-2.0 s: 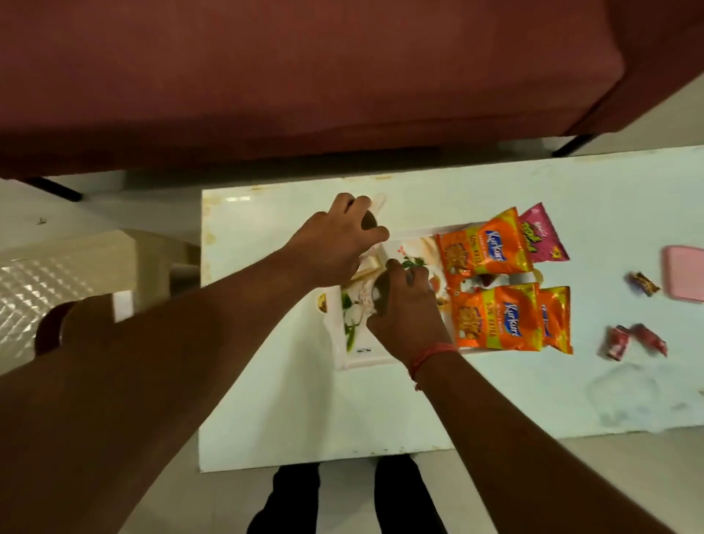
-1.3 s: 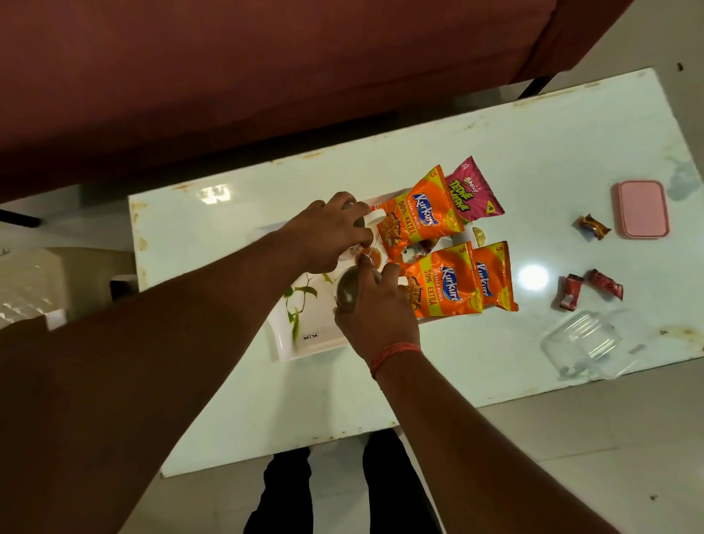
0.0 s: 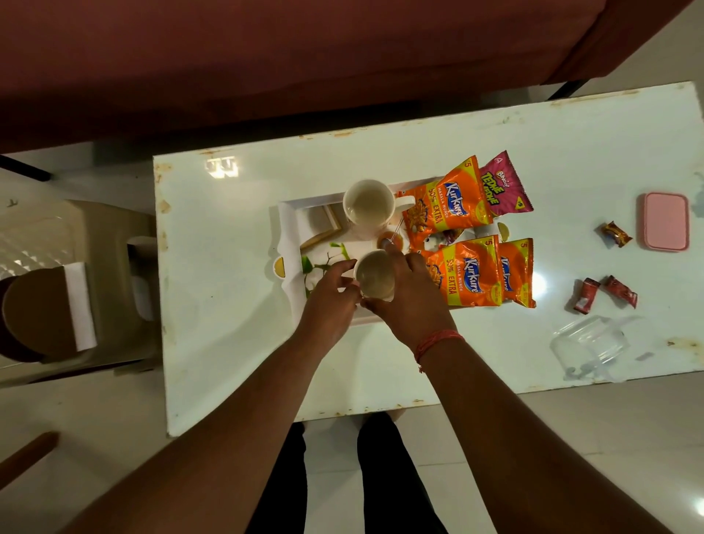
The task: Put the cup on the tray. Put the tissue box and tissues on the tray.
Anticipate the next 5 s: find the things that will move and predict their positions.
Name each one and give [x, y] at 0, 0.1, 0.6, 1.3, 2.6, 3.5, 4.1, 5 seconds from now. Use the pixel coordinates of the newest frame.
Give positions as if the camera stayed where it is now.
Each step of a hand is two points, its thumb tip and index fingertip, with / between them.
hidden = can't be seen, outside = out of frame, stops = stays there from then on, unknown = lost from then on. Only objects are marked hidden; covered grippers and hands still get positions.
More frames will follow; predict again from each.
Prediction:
brown wooden tissue holder: [35, 314] [35, 314] [35, 314] [38, 317] [301, 271] [307, 253] [306, 264] [306, 264]
white paper tissues: [79, 306] [79, 306] [79, 306] [79, 306] [79, 306] [79, 306] [65, 310] [198, 267]
left hand: [356, 285]/[358, 261] [357, 288]/[357, 263] [295, 260]/[292, 250] outside [262, 265]/[280, 256] [216, 262]/[222, 252] [40, 321]/[15, 320] [190, 255]/[199, 281]
right hand: [362, 303]/[388, 241] [363, 304]/[388, 242] [317, 275]/[342, 224] [32, 326]/[37, 284] [286, 303]/[282, 269] [269, 292]/[291, 237] [58, 311]/[90, 293] [197, 300]/[202, 286]

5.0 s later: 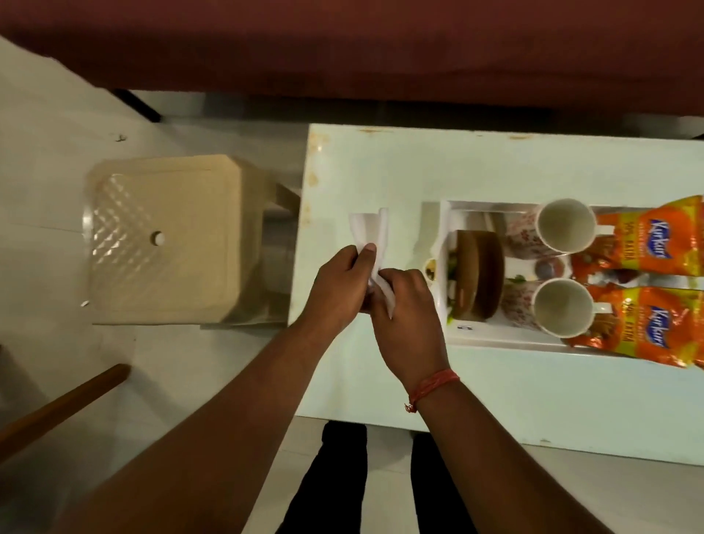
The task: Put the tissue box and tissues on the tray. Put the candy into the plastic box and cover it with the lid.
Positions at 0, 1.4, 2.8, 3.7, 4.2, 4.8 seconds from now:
brown wooden tissue holder: [475, 275] [491, 276] [497, 271] stops
white paper tissues: [374, 255] [494, 275] [493, 281] stops
left hand: [382, 245]/[379, 273] [480, 240]/[458, 217] [698, 331]/[672, 260] outside outside outside
right hand: [378, 293]/[379, 278] [485, 333]/[510, 313] [676, 350]/[694, 291] outside outside outside

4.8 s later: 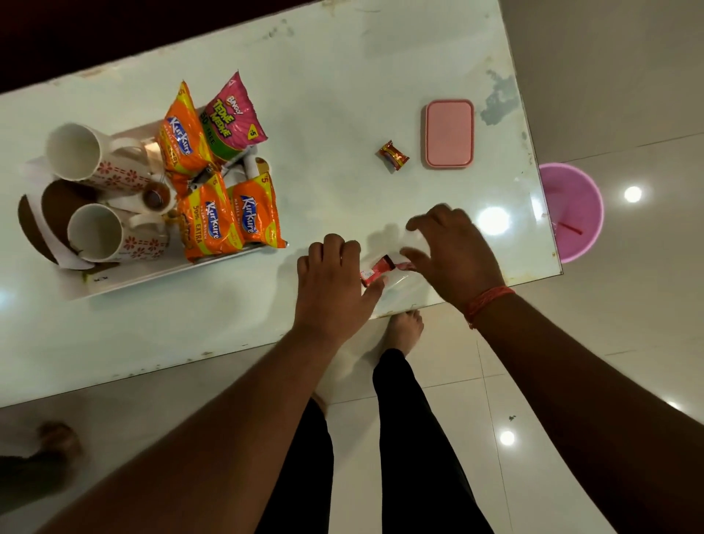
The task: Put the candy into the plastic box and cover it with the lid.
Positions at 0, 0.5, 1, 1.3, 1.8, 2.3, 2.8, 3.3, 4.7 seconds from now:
red wrapped candy: [406, 266] [393, 279] [393, 279] [393, 279] [393, 279] [393, 279] hidden hidden hidden
gold and brown wrapped candy: [394, 155] [386, 167] [393, 241] [392, 266] [392, 266] [392, 266] hidden hidden hidden
pink plastic lid: [449, 133] [449, 133] [449, 133] [449, 133] [442, 130] [385, 228] [386, 279] [383, 278] [360, 160]
clear plastic box: [391, 285] [391, 285] [391, 285] [391, 285] [391, 285] [391, 285] [391, 285] [386, 289] [362, 171]
left hand: [378, 277]/[348, 252] [355, 222]/[334, 203] [350, 235]/[334, 221] [353, 230]/[339, 218] [353, 215]/[340, 206] [346, 212]/[349, 202] [360, 282]/[351, 279] [367, 285]/[351, 273] [345, 177]/[335, 165]
right hand: [408, 242]/[415, 219] [401, 177]/[394, 159] [396, 252]/[394, 239] [410, 231]/[414, 203] [423, 168]/[447, 136] [422, 203]/[402, 216] [425, 267]/[419, 254] [425, 276]/[408, 239] [383, 180]/[374, 135]

